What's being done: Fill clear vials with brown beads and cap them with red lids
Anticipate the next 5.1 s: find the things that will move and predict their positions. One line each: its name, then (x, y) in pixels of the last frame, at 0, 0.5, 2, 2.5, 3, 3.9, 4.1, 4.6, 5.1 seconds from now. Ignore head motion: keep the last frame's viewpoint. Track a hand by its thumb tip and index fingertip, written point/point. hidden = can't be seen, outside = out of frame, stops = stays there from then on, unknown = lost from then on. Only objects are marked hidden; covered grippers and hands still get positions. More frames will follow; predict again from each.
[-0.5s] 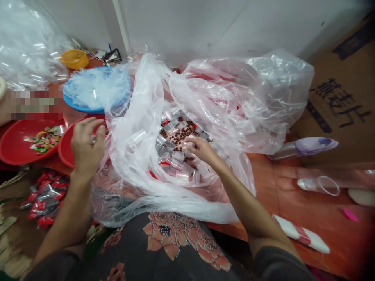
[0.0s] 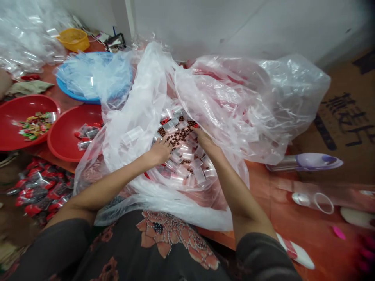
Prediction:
clear vial of brown beads: hidden hidden (168, 139) (168, 138) (171, 145) (178, 176) (178, 177) (180, 179) (183, 181)
left hand: (171, 155)/(174, 147) (177, 152)/(169, 149) (174, 150)/(174, 138) (173, 146)/(174, 136) (175, 149)/(179, 142) (186, 184)/(192, 177) (187, 186)/(192, 182) (187, 186)/(190, 173) (189, 187)/(189, 169)
right hand: (191, 128)/(190, 128) (186, 140)/(183, 137) (193, 135)/(190, 130) (198, 126)/(194, 125) unknown

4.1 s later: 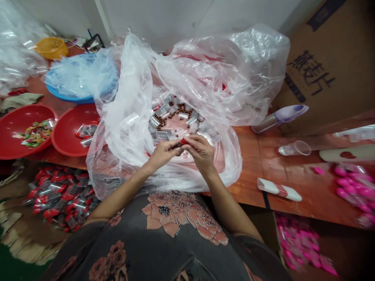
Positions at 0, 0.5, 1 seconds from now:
left hand: (185, 150)/(189, 147) (184, 149)/(186, 140) (186, 150)/(185, 139)
right hand: (184, 145)/(181, 137) (180, 155)/(181, 136) (180, 155)/(185, 134)

